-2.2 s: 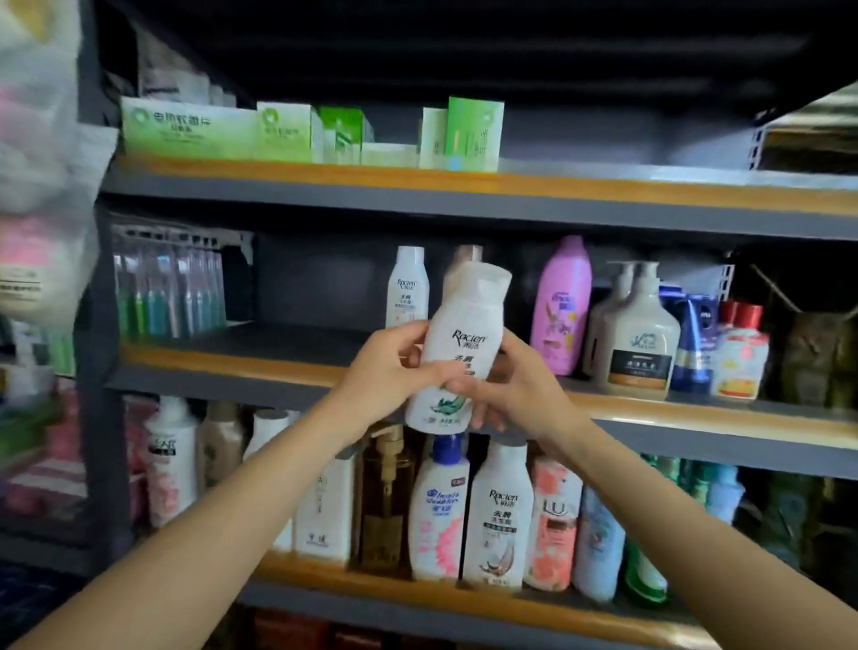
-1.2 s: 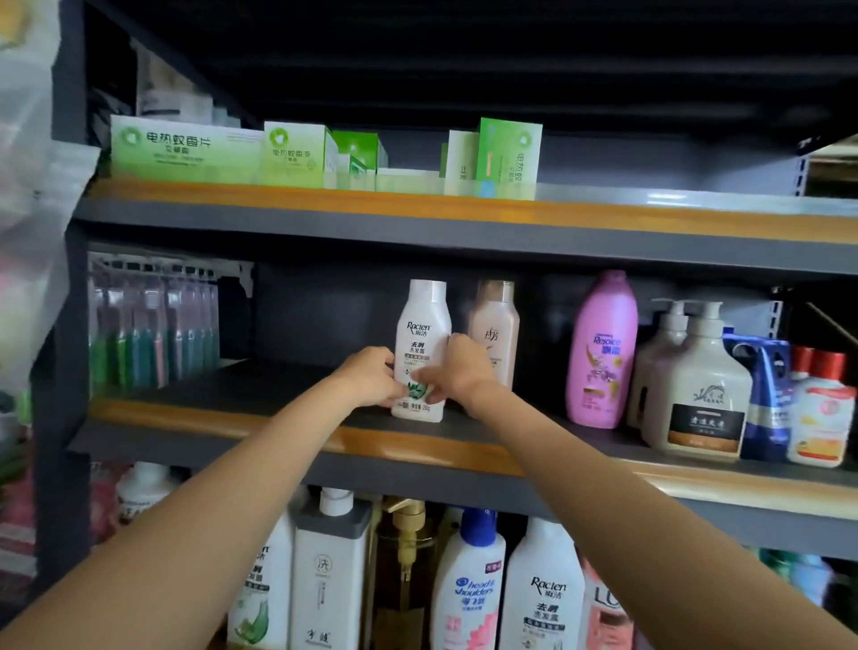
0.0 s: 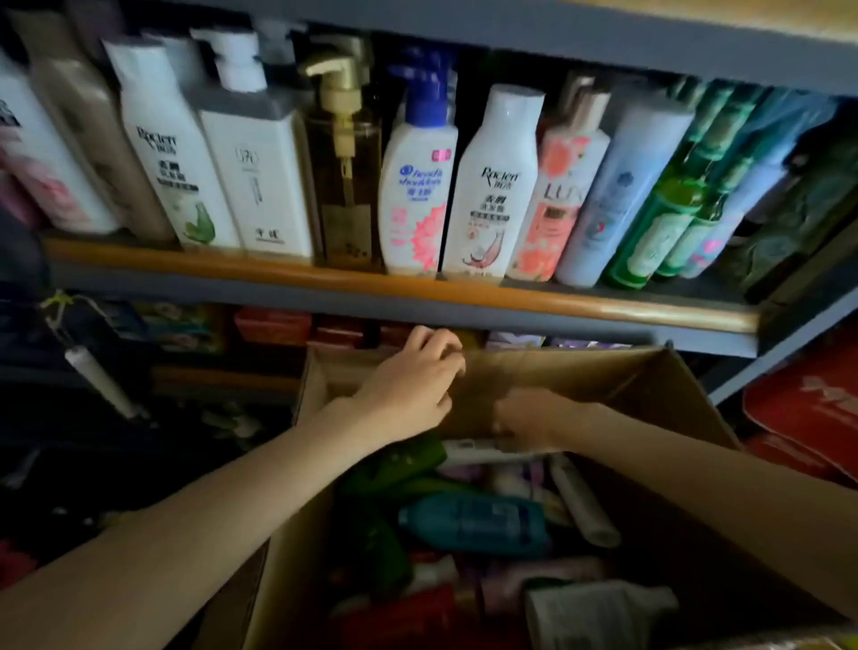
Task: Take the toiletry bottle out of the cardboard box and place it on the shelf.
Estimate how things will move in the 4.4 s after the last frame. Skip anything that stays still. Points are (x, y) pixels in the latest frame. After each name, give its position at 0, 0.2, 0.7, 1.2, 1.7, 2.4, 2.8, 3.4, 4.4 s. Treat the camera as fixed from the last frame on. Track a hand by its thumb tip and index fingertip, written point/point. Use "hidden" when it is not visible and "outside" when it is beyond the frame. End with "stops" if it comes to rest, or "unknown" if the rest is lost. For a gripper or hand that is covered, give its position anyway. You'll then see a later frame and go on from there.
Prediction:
teal Rejoice shampoo bottle: (476, 524) (476, 524) (478, 538) (488, 530) (620, 126) outside outside outside outside
left hand: (454, 381)/(467, 359) (448, 401)/(463, 387) (425, 438)/(434, 432) (426, 466)/(386, 457) outside/(515, 83) outside outside outside outside
right hand: (494, 432)/(501, 429) (459, 504)/(438, 475) (483, 554)/(443, 482) (462, 512)/(466, 507) (624, 95)/(614, 131) outside outside outside outside

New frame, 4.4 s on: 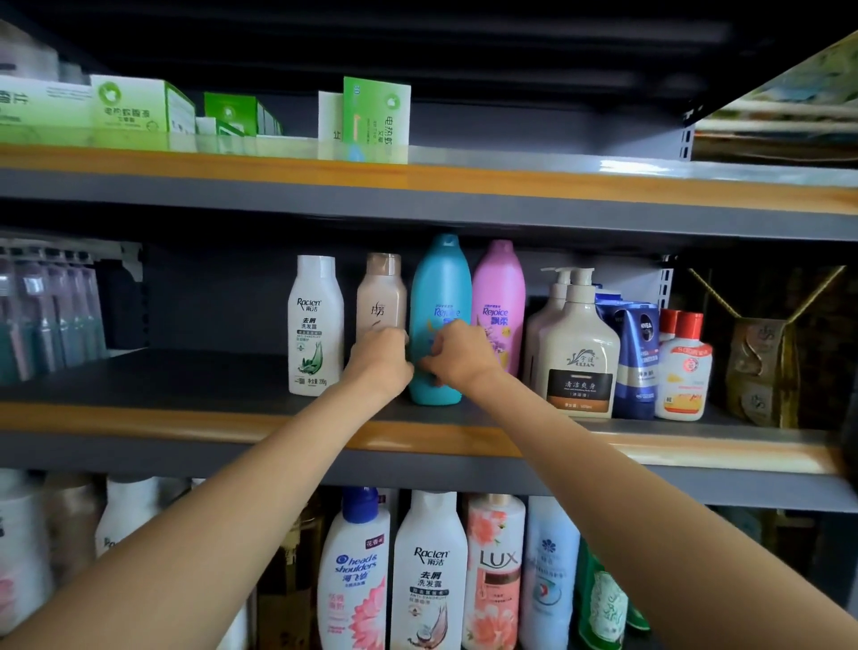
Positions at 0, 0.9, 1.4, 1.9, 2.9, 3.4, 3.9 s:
white Pantene bottle with blue label: outside outside outside outside outside (156, 293) (222, 318)
left hand: (400, 360)/(402, 343) (399, 375)/(410, 356) (451, 530)/(458, 516) outside outside (208, 341)/(204, 288) (255, 359)/(243, 312)
right hand: (431, 361)/(435, 356) (429, 369)/(409, 362) (468, 532)/(456, 523) outside outside (159, 333)/(180, 281) (241, 346)/(265, 328)

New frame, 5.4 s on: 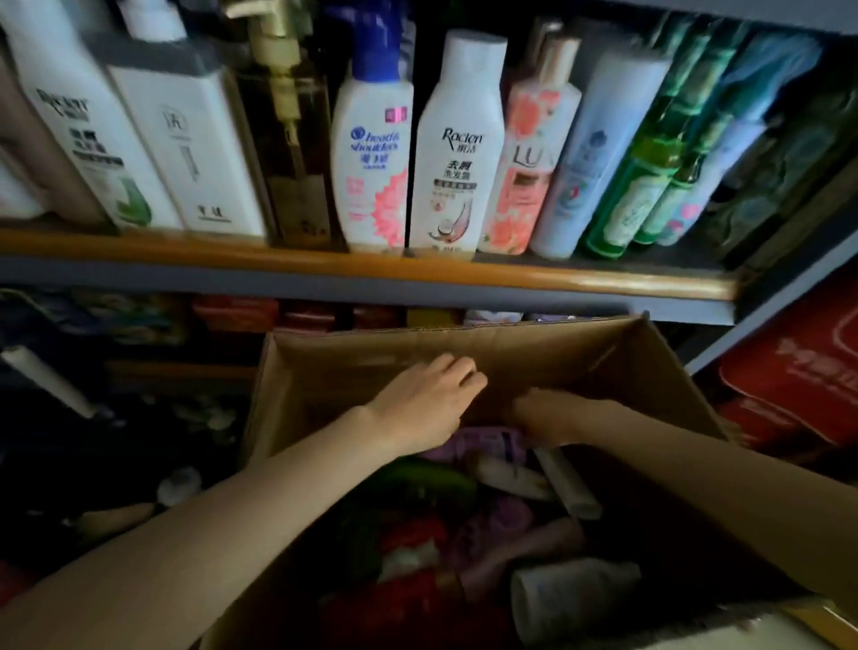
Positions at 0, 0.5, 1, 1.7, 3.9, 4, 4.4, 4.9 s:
white Pantene bottle with yellow label: (512, 477) (507, 463) (348, 150) outside hidden hidden hidden outside
white Racien bottle with coconut picture: (567, 481) (567, 481) (567, 481) hidden hidden (559, 472) (497, 458) (418, 232)
left hand: (456, 403)/(488, 369) (431, 459)/(443, 417) (387, 181)/(395, 124) outside (451, 439)/(457, 430) (456, 447)/(462, 436) (448, 433)/(428, 448) (426, 207)/(431, 168)
right hand: (515, 437)/(511, 429) (470, 460)/(469, 437) outside outside unknown

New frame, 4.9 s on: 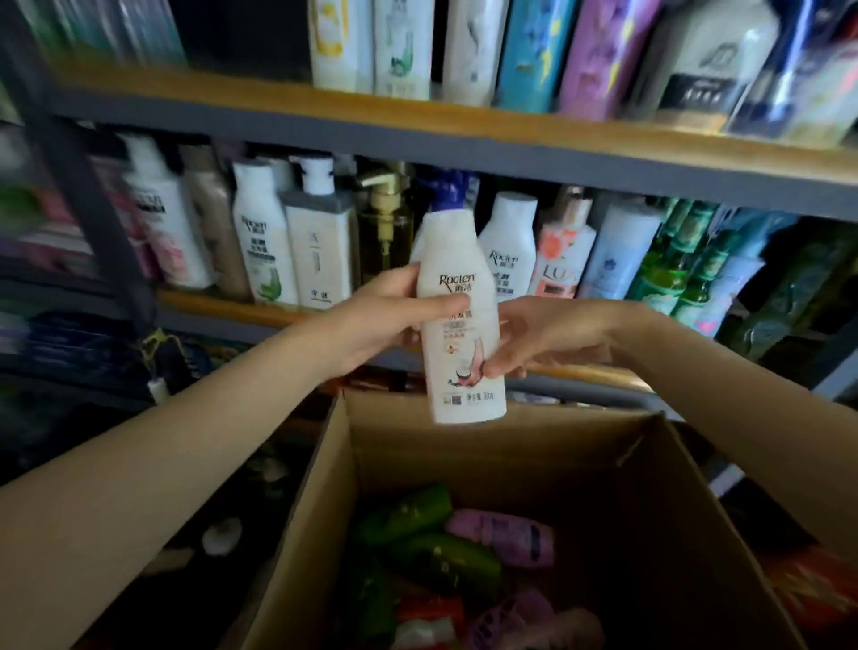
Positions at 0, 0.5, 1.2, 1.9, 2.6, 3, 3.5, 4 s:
white Racien bottle with coconut picture: (460, 318) outside outside outside outside outside hidden hidden
left hand: (467, 303)/(473, 280) (376, 60)/outside (305, 61)/(294, 23) (271, 28)/(245, 4) (384, 56)/(386, 46) (361, 7)/outside (466, 406)/(475, 411) (394, 510)/(405, 514)
right hand: (482, 375)/(453, 348) outside (391, 49)/(399, 28) (269, 42)/(291, 24) (393, 50)/(416, 42) (389, 58)/(410, 65) (484, 398)/(491, 408) outside/(441, 644)

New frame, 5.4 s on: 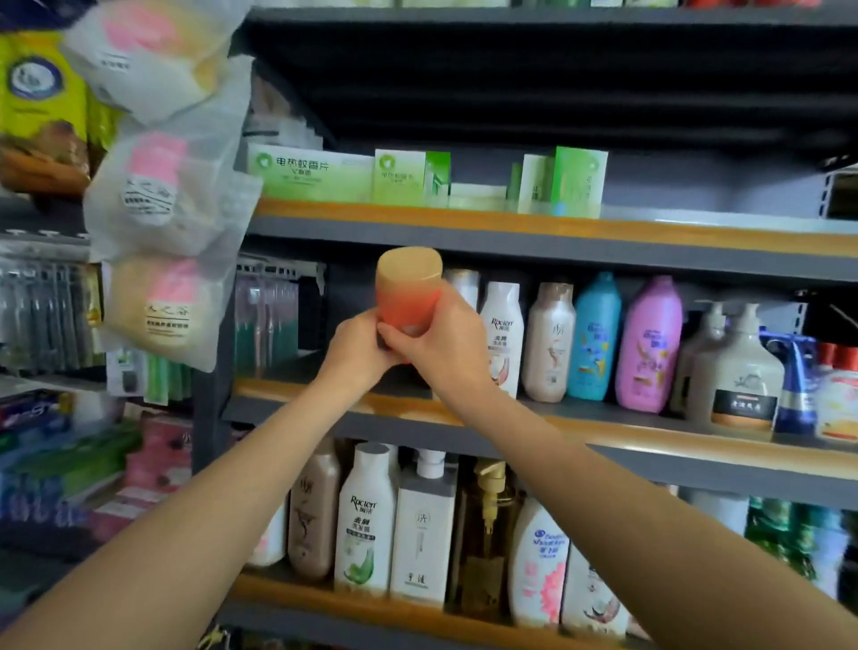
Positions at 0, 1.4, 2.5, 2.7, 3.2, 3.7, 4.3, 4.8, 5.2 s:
red bottle with gold cap: (408, 295) (416, 325) stops
cream bottle with gold swirl: hidden hidden outside outside (634, 503) (643, 316) (605, 351) (599, 350) (565, 345)
left hand: (414, 341)/(407, 325) (470, 428)/(487, 402) outside outside (619, 572)/(619, 548) (498, 376)/(510, 357) (468, 378)/(477, 362) (516, 375)/(520, 362) (510, 379)/(518, 366)
right hand: (378, 324)/(415, 301) (505, 436)/(500, 441) outside outside (612, 492)/(596, 481) (598, 366)/(607, 342) (583, 388)/(612, 390) (583, 392)/(602, 378) (554, 388)/(577, 387)

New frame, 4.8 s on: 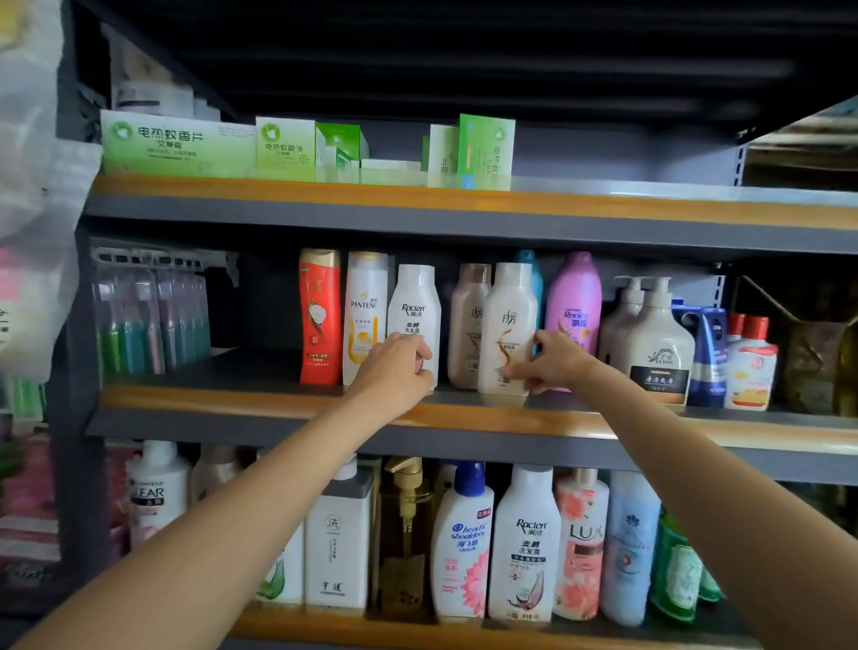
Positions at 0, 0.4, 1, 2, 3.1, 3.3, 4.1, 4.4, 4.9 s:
cream bottle with gold swirl: (508, 332) (472, 329) hidden hidden (470, 320) stops
white Racien bottle with lime-green label: outside outside outside outside (507, 451) (505, 417) (406, 332) stops
left hand: (423, 364)/(431, 350) (417, 369)/(427, 355) outside outside (467, 490)/(465, 475) (455, 436)/(448, 392) (391, 359)/(382, 355) (387, 360)/(378, 355) (392, 360)/(377, 362)
right hand: (500, 378)/(519, 361) (471, 375)/(492, 373) outside outside (478, 509)/(472, 472) (472, 453)/(471, 415) (403, 373)/(423, 354) (401, 376)/(425, 348) (400, 373)/(422, 360)

